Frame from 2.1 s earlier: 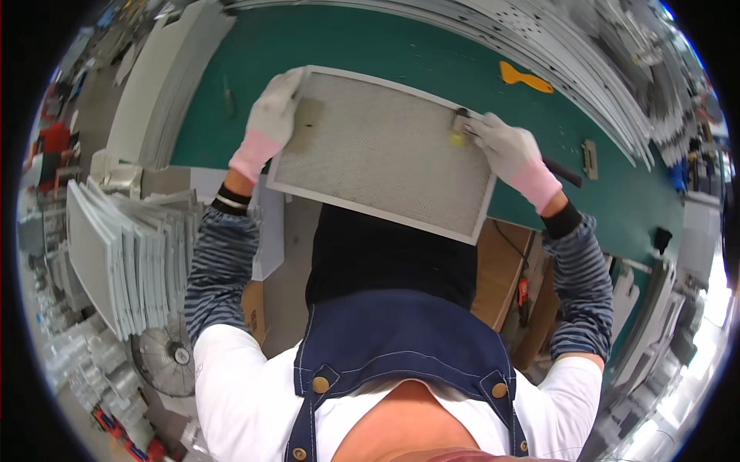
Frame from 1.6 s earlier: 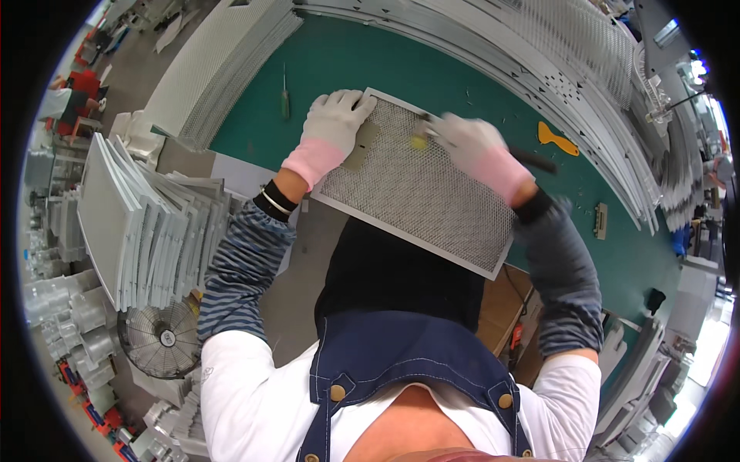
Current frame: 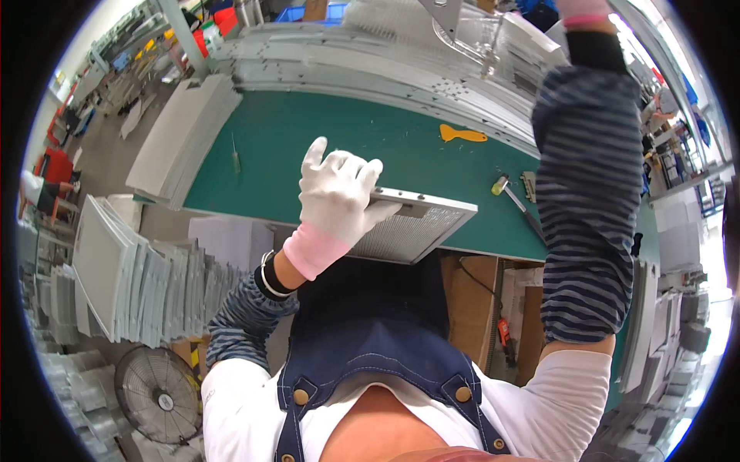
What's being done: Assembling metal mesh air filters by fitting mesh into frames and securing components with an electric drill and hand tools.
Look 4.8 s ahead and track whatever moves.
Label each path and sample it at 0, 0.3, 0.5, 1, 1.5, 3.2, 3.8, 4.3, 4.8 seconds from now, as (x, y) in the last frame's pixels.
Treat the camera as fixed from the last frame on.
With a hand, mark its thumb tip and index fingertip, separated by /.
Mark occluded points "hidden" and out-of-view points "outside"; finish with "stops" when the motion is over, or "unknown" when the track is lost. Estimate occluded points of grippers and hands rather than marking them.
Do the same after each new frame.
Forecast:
framed metal mesh filter: (399, 225) (415, 223) (418, 228) (420, 228) (421, 229) (513, 145) (454, 150) (537, 183) (474, 187)
electric screwdriver with screw feeder: (538, 9) (515, 33) (485, 64) (499, 91) (488, 94) hidden hidden hidden hidden
left hand: (389, 201)/(383, 178) (397, 200)/(393, 179) (402, 201)/(402, 187) (409, 206)/(408, 184) (411, 199)/(399, 189) (428, 179)/(424, 129) (361, 168)/(369, 160) (464, 197)/(464, 185) (377, 181)/(380, 159)

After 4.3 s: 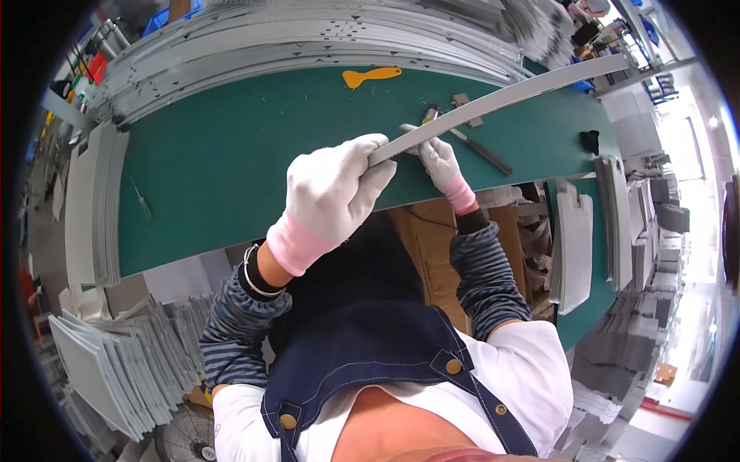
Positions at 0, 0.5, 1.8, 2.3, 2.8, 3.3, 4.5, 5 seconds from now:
framed metal mesh filter: (474, 110) (401, 133) (289, 197) (68, 381) (83, 377) stops
fine notched mesh sheet: (83, 208) (83, 208) (83, 208) (83, 208) (83, 208) (69, 219) hidden hidden
left hand: (386, 165)/(381, 151) (271, 191)/(261, 167) (249, 257)/(244, 228) (94, 432)/(93, 429) unknown
right hand: (420, 142)/(405, 129) (433, 136)/(433, 123) (407, 106)/(393, 92) (433, 117)/(428, 103) (424, 53)/(422, 36) (342, 37)/outside (586, 10)/(591, 4) unknown

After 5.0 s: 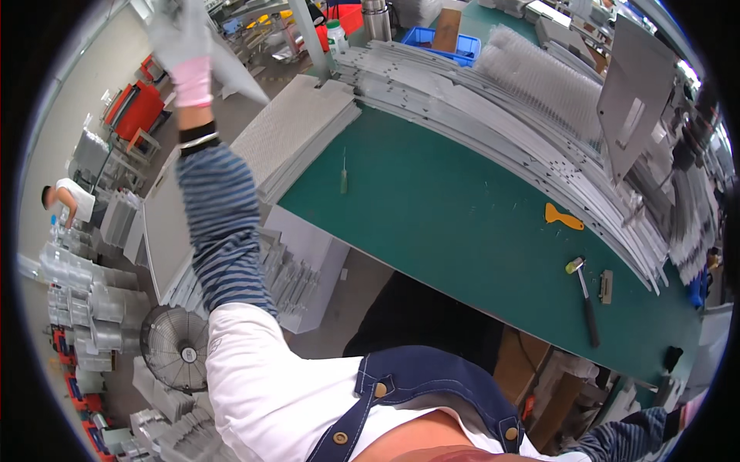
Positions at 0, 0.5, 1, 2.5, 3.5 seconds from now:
fine notched mesh sheet: (220, 58) (469, 254) (482, 246) (448, 242) (450, 248)
coarse notched mesh sheet: hidden (614, 321) (476, 261) hidden hidden
left hand: (201, 11)/(190, 7) (429, 126)/(468, 129) (446, 141)/(483, 150) (444, 155)/(458, 150) (446, 153)/(461, 155)

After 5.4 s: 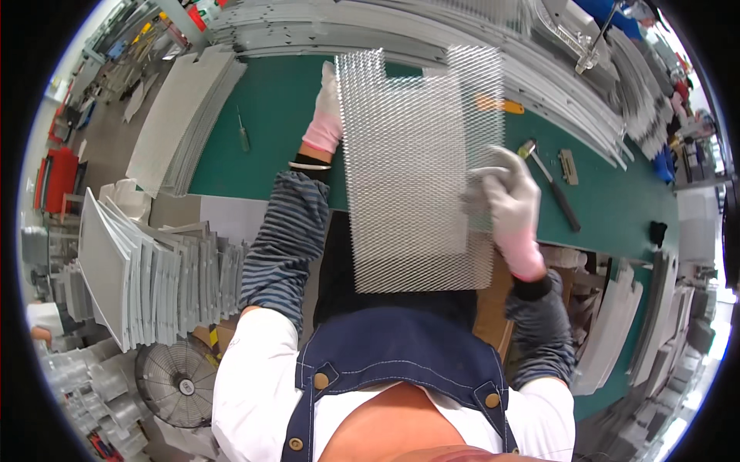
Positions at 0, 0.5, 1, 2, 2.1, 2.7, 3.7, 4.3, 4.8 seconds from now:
fine notched mesh sheet: (405, 167) (414, 175) (400, 161) (431, 228) (428, 229) (421, 227) (430, 223) (428, 228) (430, 221)
gray rectangular latch: (568, 166) (568, 166) (568, 166) (566, 169) (563, 168) (450, 123) (451, 154) (447, 159) (446, 159)
left hand: (333, 65)/(376, 67) (359, 72)/(376, 68) (355, 68)/(358, 57) (439, 172)/(438, 166) (436, 171)/(435, 166) (434, 175)/(462, 146) (418, 154)/(417, 148) (397, 123)/(395, 97) (408, 132)/(417, 140)
right hand: (495, 179)/(500, 153) (466, 170)/(469, 153) (441, 228)/(441, 212) (563, 178)/(570, 174) (562, 179)/(568, 174) (456, 129)/(452, 114) (463, 151)/(442, 138) (452, 179)/(450, 154) (445, 180)/(446, 168)

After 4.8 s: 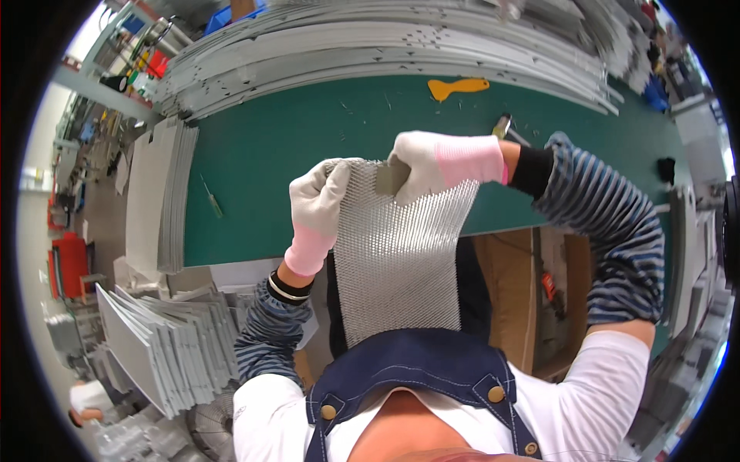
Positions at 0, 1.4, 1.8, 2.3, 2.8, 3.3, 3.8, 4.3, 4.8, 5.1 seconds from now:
fine notched mesh sheet: (399, 248) (403, 251) (398, 263) (391, 268) (387, 263) (408, 273) (470, 267) (465, 235) (236, 125) (73, 171)
gray rectangular latch: (395, 178) (414, 188) (406, 207) (387, 210) (385, 214) (434, 241) (550, 207) (510, 175) hidden hidden
long aluminum frame strip: hidden (343, 134) (352, 161) (327, 159) (363, 160) (401, 160) (519, 121) (461, 111) hidden hidden
left hand: (345, 164)/(360, 167) (352, 183)/(356, 150) (343, 193)/(348, 153) (338, 185)/(353, 159) (309, 192)/(329, 150) (328, 173)/(349, 138) (493, 155)/(472, 132) (397, 261)/(400, 243) (157, 151)/(184, 140) (67, 234)/(72, 196)
right hand: (402, 201)/(403, 183) (493, 142)/(472, 118) (475, 164)/(447, 156) (399, 168)/(396, 157) (497, 182)/(490, 167) (492, 214)/(460, 150) (560, 175)/(544, 138) (511, 148)/(496, 126) unknown

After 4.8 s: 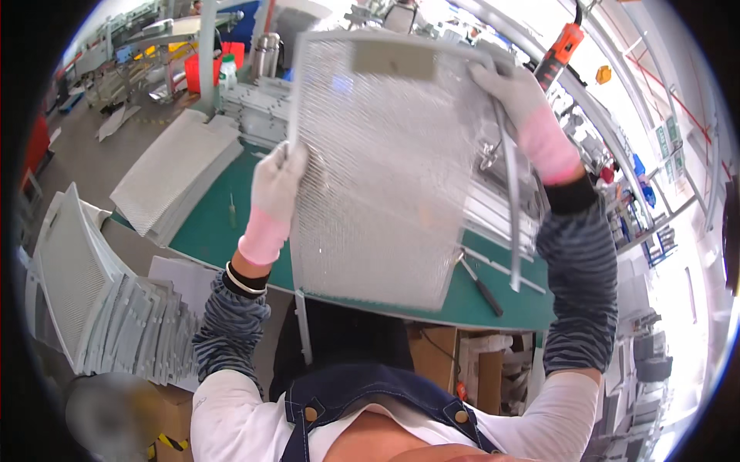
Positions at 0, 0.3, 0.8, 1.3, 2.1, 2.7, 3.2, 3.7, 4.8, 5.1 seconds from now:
fine notched mesh sheet: (382, 179) (275, 87) (345, 246) (360, 318) (399, 298) (420, 347) (413, 342) (400, 338) (488, 224) (429, 231)
gray rectangular latch: (393, 60) outside (261, 200) (295, 274) (484, 271) (489, 348) (480, 355) (467, 349) (425, 316) (410, 304)
long aluminum frame strip: (364, 37) (146, 12) (249, 185) (290, 262) (497, 266) (497, 350) (487, 359) (471, 357) (460, 271) (408, 312)
left hand: (304, 145)/(316, 154) (165, 103)/(192, 85) (299, 282)/(321, 265) (305, 344)/(322, 341) (378, 275)/(365, 253) (373, 307)/(366, 302) (379, 261)/(411, 220) (377, 290)/(380, 284) (479, 196)/(476, 166) (386, 174)/(360, 180)
right hand: (470, 75)/(468, 74) (340, 55)/(343, 54) (443, 236)/(450, 226) (442, 304)/(435, 289) (413, 389)/(390, 366) (431, 316)/(433, 315) (392, 300)/(392, 306) (388, 292)/(393, 293) (481, 253)/(495, 238) (466, 238)/(458, 234)

